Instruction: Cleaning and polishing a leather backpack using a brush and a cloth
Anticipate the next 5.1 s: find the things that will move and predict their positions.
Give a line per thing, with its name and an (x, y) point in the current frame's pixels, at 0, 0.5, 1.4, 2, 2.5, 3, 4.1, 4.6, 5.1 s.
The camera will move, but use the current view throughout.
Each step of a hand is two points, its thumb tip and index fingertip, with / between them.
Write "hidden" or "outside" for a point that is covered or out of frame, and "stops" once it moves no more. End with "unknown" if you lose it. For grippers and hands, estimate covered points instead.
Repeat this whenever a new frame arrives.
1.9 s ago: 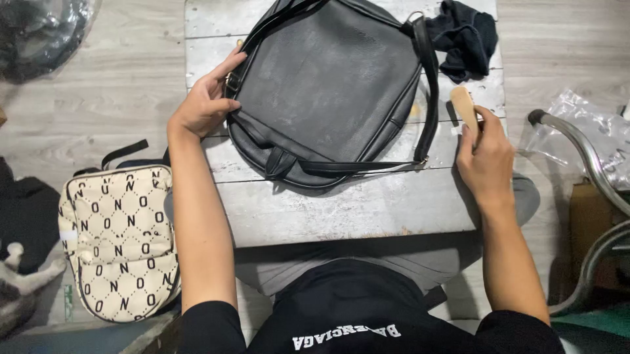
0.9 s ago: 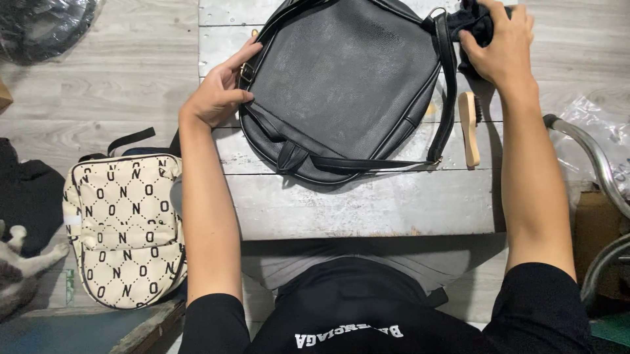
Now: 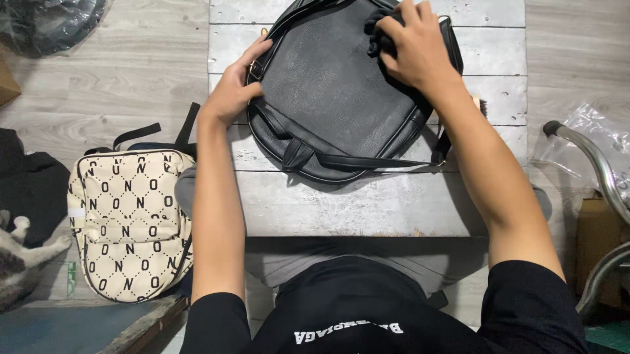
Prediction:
dark cloth: (384, 33) (321, 133) (337, 41) (322, 33) (290, 57) (316, 79) (346, 146) (354, 149) (355, 55)
left hand: (261, 92)/(274, 43) (263, 68)/(270, 44) (266, 65)/(271, 43) (260, 58)/(266, 37) (260, 57)/(265, 35) (261, 56)/(266, 37) (271, 67)/(267, 39) stops
right hand: (382, 50)/(379, 26) (328, 148)/(314, 137) (350, 52)/(337, 27) (325, 34)/(305, 8) (293, 60)/(276, 45) (315, 77)/(296, 72) (363, 158)/(339, 147) (362, 152)/(337, 141) (364, 74)/(351, 52)

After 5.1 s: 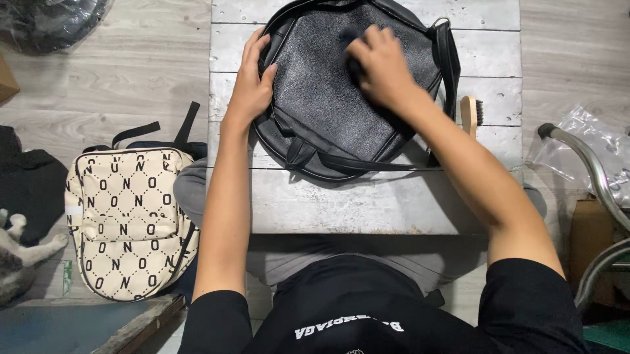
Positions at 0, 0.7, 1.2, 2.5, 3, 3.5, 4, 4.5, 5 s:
wooden-handled brush: (471, 120) (471, 120) (471, 120) (471, 120) (471, 120) (470, 128) (384, 123) (370, 156) (391, 124)
dark cloth: (355, 54) (317, 97) (304, 125) (479, 40) (488, 50) stops
right hand: (364, 73)/(352, 51) (319, 106)/(311, 99) (323, 138)/(313, 135) (494, 27)/(487, 21) (498, 60)/(526, 32) (452, 152)/(490, 126) (406, 151)/(390, 117) (388, 175)/(367, 150) (420, 141)/(396, 118)

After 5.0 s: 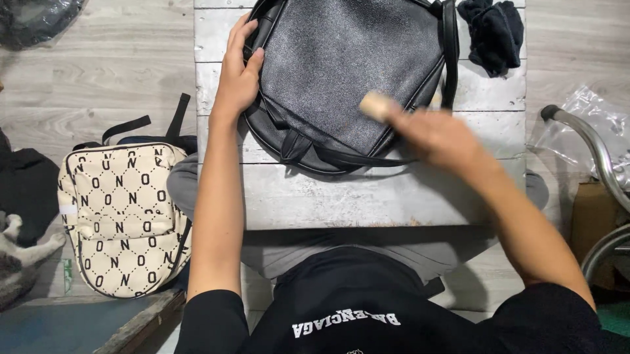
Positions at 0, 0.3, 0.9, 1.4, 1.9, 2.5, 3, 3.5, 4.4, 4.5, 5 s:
wooden-handled brush: (388, 114) (377, 134) (442, 43) (422, 54) (416, 56) (378, 108) (396, 76) (351, 134) (386, 20) (372, 35) (344, 69)
right hand: (419, 130)/(393, 108) (395, 146)/(380, 128) (456, 60)/(440, 36) (438, 67)/(424, 53) (432, 70)/(415, 53) (398, 122)/(378, 106) (403, 93)/(398, 72) (374, 139)/(349, 130) (403, 36)/(386, 5) (382, 49)/(364, 15) (363, 84)/(338, 57)

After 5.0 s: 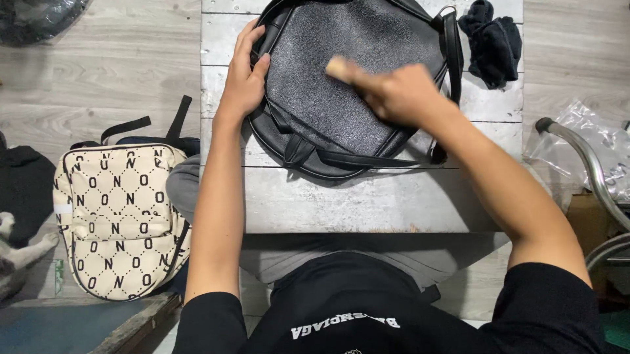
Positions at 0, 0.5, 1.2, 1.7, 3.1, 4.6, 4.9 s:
wooden-handled brush: (351, 76) (368, 41) (352, 39) (337, 10) (280, 94) (315, 118) (287, 99)
left hand: (265, 56)/(265, 29) (264, 57)/(264, 30) (265, 58)/(265, 29) (262, 52)/(264, 22) (252, 44)/(251, 14) stops
right hand: (368, 91)/(346, 65) (383, 59)/(369, 26) (367, 53)/(347, 23) (352, 24)/(328, 3) (283, 101)/(265, 81) (331, 129)/(308, 106) (299, 111)/(281, 87)

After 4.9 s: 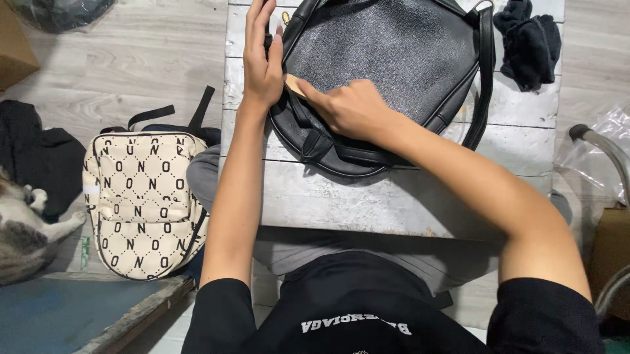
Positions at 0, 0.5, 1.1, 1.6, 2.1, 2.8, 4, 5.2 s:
wooden-handled brush: (306, 92) (325, 107) (366, 136) (341, 121) (338, 116) (393, 150) (324, 88) (309, 99)
right hand: (318, 105)/(301, 80) (343, 125)/(324, 95) (390, 149)/(361, 122) (351, 138)/(335, 107) (355, 130)/(328, 103) (411, 161)/(385, 139) (345, 96)/(319, 78) (337, 116)/(304, 91)

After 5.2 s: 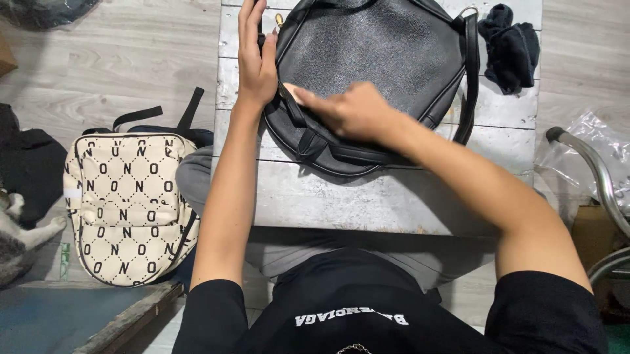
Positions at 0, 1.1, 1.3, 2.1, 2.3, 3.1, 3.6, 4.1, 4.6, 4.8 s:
wooden-handled brush: (304, 99) (364, 3) (303, 97) (319, 104) (356, 58) outside outside (338, 15) (315, 58) (314, 56)
left hand: (269, 33)/(265, 1) (269, 32)/outside (270, 32)/outside (270, 34)/outside (271, 34)/outside (281, 39)/(285, 3) (281, 41)/(287, 6) (279, 37)/(280, 1) stops
right hand: (332, 116)/(300, 91) (371, 23)/outside (318, 110)/(295, 91) (335, 115)/(309, 95) (374, 76)/(345, 47) (369, 3)/outside (359, 5)/outside (352, 37)/(342, 8) (332, 81)/(307, 49) (340, 75)/(310, 49)

